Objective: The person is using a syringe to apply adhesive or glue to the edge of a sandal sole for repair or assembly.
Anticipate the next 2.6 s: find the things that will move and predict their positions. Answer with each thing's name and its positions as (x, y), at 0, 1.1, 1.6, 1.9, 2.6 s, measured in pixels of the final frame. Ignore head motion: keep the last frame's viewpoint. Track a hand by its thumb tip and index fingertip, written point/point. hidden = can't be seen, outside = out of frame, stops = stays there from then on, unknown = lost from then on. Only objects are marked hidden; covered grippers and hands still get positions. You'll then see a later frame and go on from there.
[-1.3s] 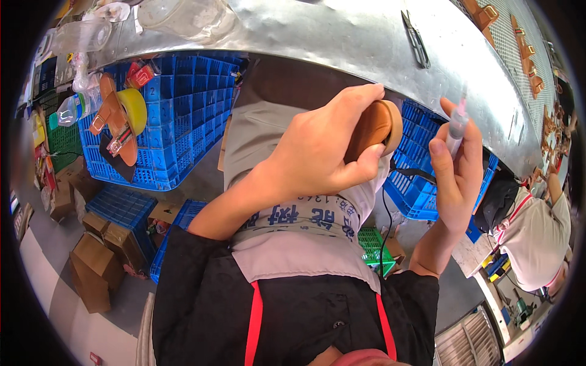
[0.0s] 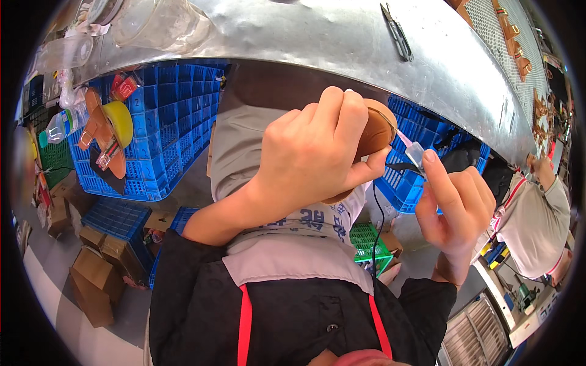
brown sandal: (371, 135) (358, 128) (361, 130) (361, 134) (356, 133)
glue syringe with pink tip: (418, 156) (417, 153) (414, 151) (411, 151) (407, 149)
left hand: (377, 146)/(356, 97) (363, 136)/(339, 90) (367, 139)/(344, 94) (364, 143)/(346, 98) (361, 140)/(341, 95)
right hand: (433, 191)/(427, 153) (451, 196)/(433, 149) (450, 194)/(431, 150) (447, 193)/(428, 149) (440, 188)/(424, 148)

